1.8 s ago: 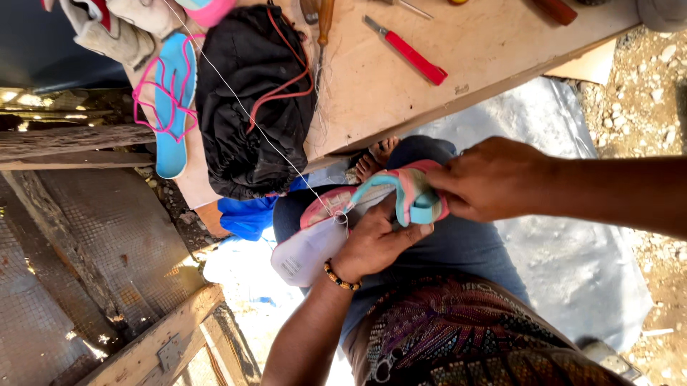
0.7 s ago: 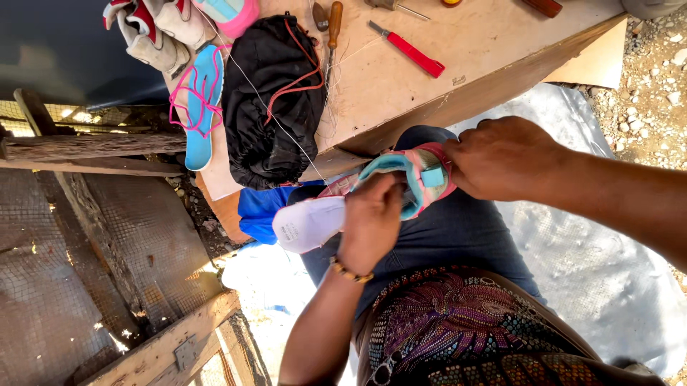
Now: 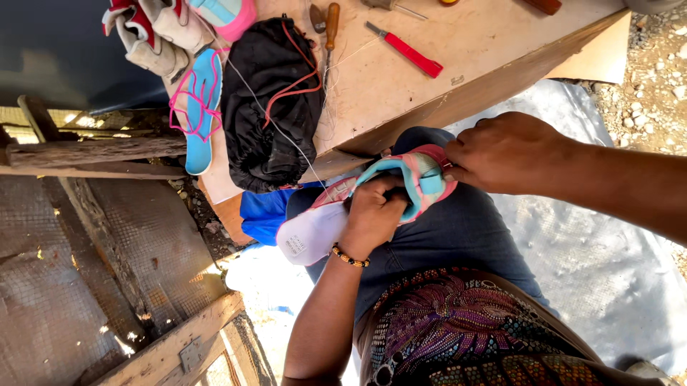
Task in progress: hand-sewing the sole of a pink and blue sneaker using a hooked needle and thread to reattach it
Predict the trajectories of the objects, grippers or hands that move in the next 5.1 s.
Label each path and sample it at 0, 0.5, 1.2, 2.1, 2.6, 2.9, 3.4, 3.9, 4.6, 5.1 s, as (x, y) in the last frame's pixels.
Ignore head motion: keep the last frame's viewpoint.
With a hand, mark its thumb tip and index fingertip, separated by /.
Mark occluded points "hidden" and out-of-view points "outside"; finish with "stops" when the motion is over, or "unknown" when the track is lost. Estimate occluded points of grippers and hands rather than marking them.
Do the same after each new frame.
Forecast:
hooked needle awl: (451, 166) (475, 149) (470, 158) (470, 159) (470, 158) (474, 158) (644, 109) (474, 150) (480, 158) (527, 147)
left hand: (404, 187)/(416, 178) (416, 185)/(413, 171) (389, 195)/(387, 205) (400, 218)/(397, 194) (436, 215)/(429, 186) (415, 206)/(405, 198) (416, 207)/(404, 190) (445, 201)/(426, 177) (426, 204)/(395, 202) (381, 209)/(371, 199)
right hand: (450, 169)/(468, 157) (449, 175)/(481, 156) (442, 181)/(458, 165) (466, 165)/(452, 154) (466, 164)/(454, 154) (476, 160)/(466, 150) (679, 105)/(638, 68) (464, 157)/(456, 157) (446, 178)/(470, 163) (489, 150)/(492, 142)

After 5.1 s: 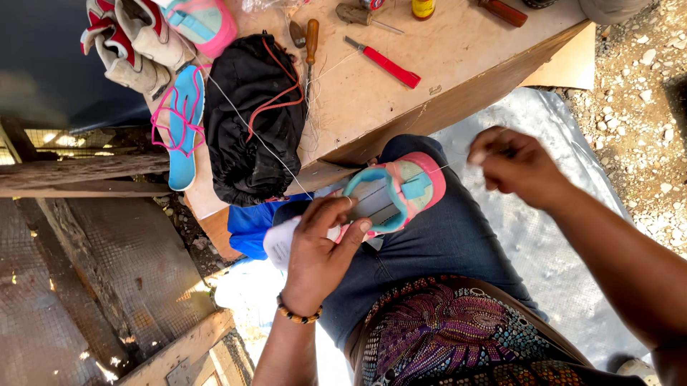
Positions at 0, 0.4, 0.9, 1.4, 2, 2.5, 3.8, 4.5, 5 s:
hooked needle awl: (505, 154) (477, 181) (471, 185) (460, 186) hidden hidden hidden (448, 174) (456, 174)
left hand: (365, 219)/(354, 209) (420, 216)/(408, 195) (416, 209)/(395, 215) (416, 212)/(416, 192) (412, 216)/(412, 191) (415, 213)/(413, 187) (393, 198)/(399, 195) (406, 192)/(409, 180) (404, 190)/(399, 190)
right hand: (468, 158)/(472, 150) (468, 193)/(451, 166) (460, 191)/(438, 175) (462, 186)/(439, 176) (450, 191)/(451, 182) (436, 192)/(439, 174) (438, 182)/(458, 170) (435, 180)/(469, 169) (460, 178)/(454, 186)

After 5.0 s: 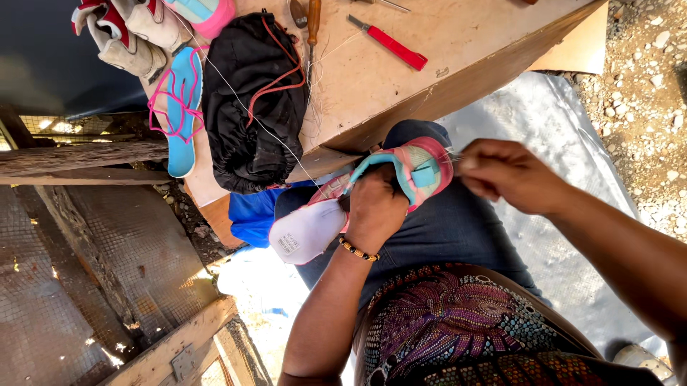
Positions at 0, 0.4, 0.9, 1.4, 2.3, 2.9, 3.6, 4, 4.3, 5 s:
hooked needle awl: (464, 160) (469, 162) (472, 152) (478, 158) (459, 141) (468, 153) (517, 126) (482, 168) (479, 167) (443, 165)
white sewing thread: (316, 184) (316, 178) (306, 172) (313, 178) (318, 191) (316, 185) (313, 188) (319, 187) (319, 185) (314, 181)
left hand: (409, 177)/(404, 177) (377, 185)/(374, 194) (341, 198)/(329, 220) (419, 212)/(398, 190) (436, 187)/(410, 176) (428, 191)/(401, 180) (423, 202)/(416, 173) (419, 198)/(422, 166) (419, 196)/(423, 170) (416, 197)/(418, 170)
right hand: (467, 165)/(461, 172) (440, 174)/(457, 161) (468, 158)/(456, 143) (479, 164)/(466, 151) (453, 146)/(442, 131) (433, 168)/(458, 156) (511, 133)/(495, 122) (469, 179)/(446, 159) (468, 175)/(444, 157) (459, 170)/(461, 161)

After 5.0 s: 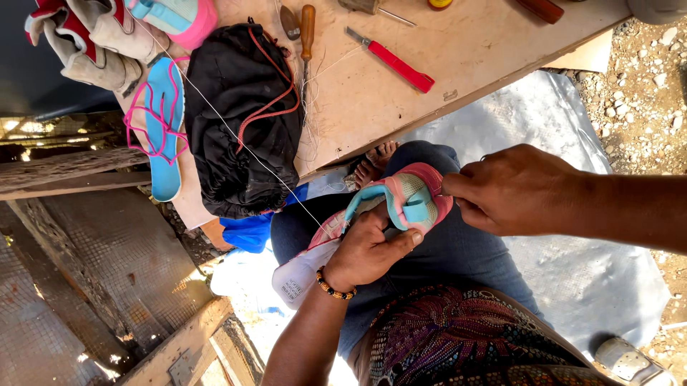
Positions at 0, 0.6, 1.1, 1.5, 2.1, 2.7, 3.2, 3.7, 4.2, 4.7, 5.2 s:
pink and blue sneaker: (382, 204) (383, 207) (382, 212) (384, 209) (391, 229) (383, 234) (381, 224) (385, 220) (385, 218) (393, 218) (396, 213)
hooked needle awl: (449, 194) (450, 193) (452, 191) (453, 190) (448, 187) (448, 189) (447, 185) (445, 189) (447, 196) (484, 176) (472, 185)
white sewing thread: (311, 214) (307, 217) (307, 221) (302, 221) (303, 222) (308, 226) (291, 214) (305, 247) (309, 219) (312, 226) (314, 223)
left hand: (421, 233)/(422, 202) (417, 228)/(421, 206) (419, 231)/(422, 208) (428, 243)/(418, 204) (325, 244)/(328, 243) (307, 266)/(308, 261) (345, 243)/(351, 229) (368, 268)/(379, 260) (414, 208)/(420, 204) (401, 206)/(407, 198) (399, 214)/(400, 219)
right hand: (466, 200)/(468, 191) (454, 198)/(447, 191) (448, 202)/(443, 192) (452, 203)/(441, 181) (449, 191)/(473, 184) (446, 195)/(473, 188) (446, 193)/(471, 183) (445, 196)/(468, 186) (449, 202)/(473, 192) (448, 207)/(496, 178) (444, 207)/(461, 189)

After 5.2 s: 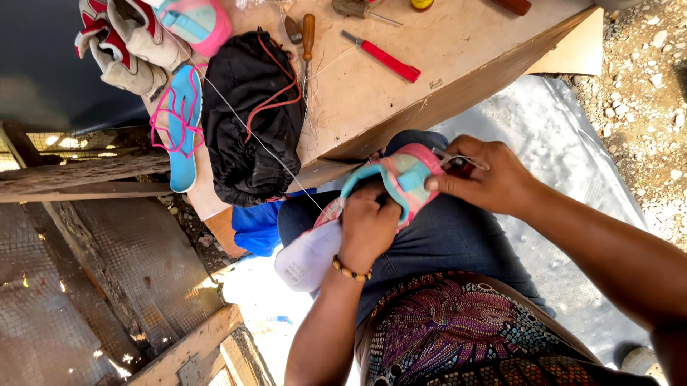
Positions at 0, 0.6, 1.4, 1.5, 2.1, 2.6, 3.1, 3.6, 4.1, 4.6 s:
hooked needle awl: (457, 162) (461, 160) (552, 156) (649, 125) (480, 171) (455, 161) (505, 170) (473, 176) (470, 174) (439, 169)
left hand: (391, 192)/(393, 198) (314, 237)/(308, 256) (391, 229)/(368, 204) (399, 226)/(376, 199) (402, 216)/(376, 195) (351, 222)/(331, 240) (317, 222)/(302, 215) (416, 202)/(419, 179) (414, 197)/(422, 179) (412, 198)/(419, 174)
right hand: (432, 183)/(447, 167) (456, 166)/(445, 154) (573, 150)/(530, 152) (674, 95)/(668, 30) (478, 142)/(488, 164) (424, 172)/(446, 160) (494, 139)/(495, 135) (462, 187)/(447, 160) (455, 176)/(435, 162) (453, 172)/(455, 168)

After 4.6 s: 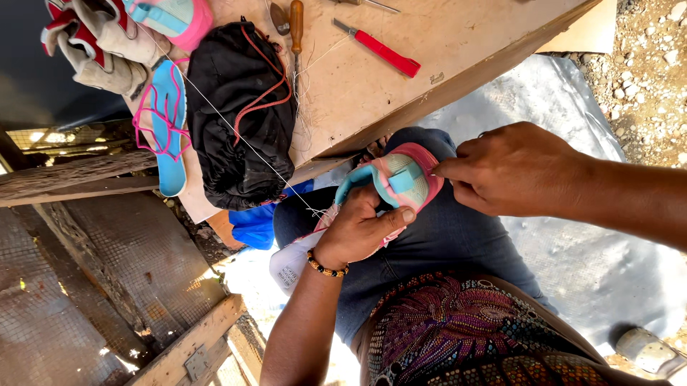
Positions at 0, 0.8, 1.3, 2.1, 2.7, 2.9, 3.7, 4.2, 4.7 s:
pink and blue sneaker: (381, 190) (377, 188) (379, 207) (381, 197) (377, 200) (380, 201) (383, 200) (384, 211) (385, 218)
hooked needle awl: (442, 177) (442, 165) (437, 166) (439, 172) (435, 173) (456, 162) (462, 169) (469, 170) (473, 173)
white sewing thread: (311, 209) (309, 206) (290, 209) (309, 210) (310, 214) (309, 218) (314, 217) (315, 222) (310, 225)
left hand: (414, 211)/(421, 184) (408, 208)/(401, 163) (340, 243)/(342, 237) (400, 193)/(406, 175) (388, 207)/(403, 193) (393, 205)/(410, 190) (378, 211)/(376, 230) (328, 242)/(322, 267) (337, 277)/(338, 286)
right hand: (457, 180)/(459, 175) (442, 175)/(436, 159) (438, 174)/(463, 164) (442, 176)/(459, 167) (436, 180)/(456, 163) (436, 182)/(476, 156) (428, 186)/(447, 172) (463, 178)/(450, 159) (474, 175)/(459, 163)

